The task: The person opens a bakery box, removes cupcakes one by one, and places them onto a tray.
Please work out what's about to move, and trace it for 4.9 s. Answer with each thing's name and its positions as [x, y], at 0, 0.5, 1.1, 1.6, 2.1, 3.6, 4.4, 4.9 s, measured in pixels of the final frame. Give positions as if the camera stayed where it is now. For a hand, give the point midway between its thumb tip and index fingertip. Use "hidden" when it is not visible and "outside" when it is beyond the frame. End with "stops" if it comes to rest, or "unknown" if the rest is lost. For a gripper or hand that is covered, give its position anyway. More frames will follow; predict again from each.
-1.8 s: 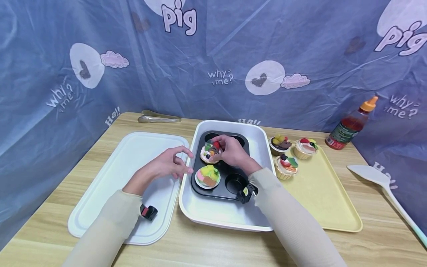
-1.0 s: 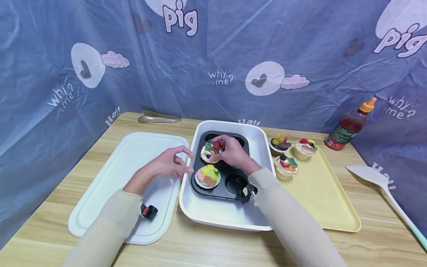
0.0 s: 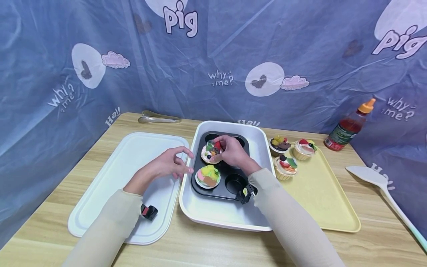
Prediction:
white frosted cupcake with berries: [211, 153] [212, 152] [213, 150] [212, 150] [215, 147] [281, 135] [310, 143] [318, 149]
right hand: [215, 152] [215, 152] [217, 147] [216, 145] [218, 140] [293, 127] [325, 137] [333, 145]

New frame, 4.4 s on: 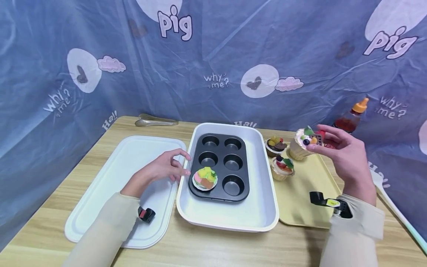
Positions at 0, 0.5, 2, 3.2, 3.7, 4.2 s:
white frosted cupcake with berries: [305, 143] [314, 149] [310, 171] stops
right hand: [320, 137] [328, 144] [320, 168] [319, 170] stops

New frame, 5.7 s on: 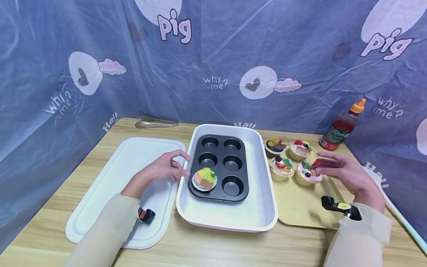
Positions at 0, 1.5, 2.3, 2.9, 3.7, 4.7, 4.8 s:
right hand: [324, 164] [253, 137] [219, 157] [211, 166] [205, 176] [205, 180] [205, 180]

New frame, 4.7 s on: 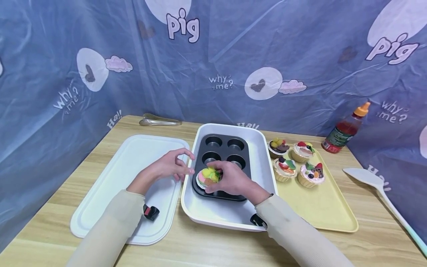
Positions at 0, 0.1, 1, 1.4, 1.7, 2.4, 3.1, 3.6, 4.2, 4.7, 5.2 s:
cupcake with yellow and pink topping: [209, 178] [209, 178] [209, 179] [210, 179] [210, 179] [210, 178] [211, 175] [213, 172] [215, 171] [219, 168] [229, 166]
right hand: [209, 179] [209, 179] [210, 180] [210, 180] [211, 180] [211, 180] [212, 176] [215, 173] [218, 172] [222, 169] [232, 167]

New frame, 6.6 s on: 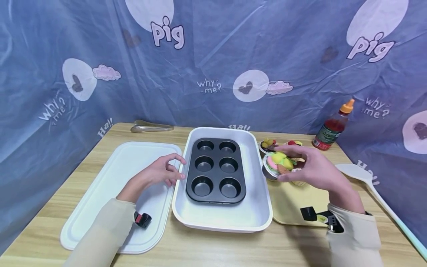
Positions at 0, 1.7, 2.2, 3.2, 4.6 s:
cupcake with yellow and pink topping: [278, 165] [284, 191] [285, 195] stops
right hand: [281, 165] [290, 193] [291, 196] [292, 196] [290, 190]

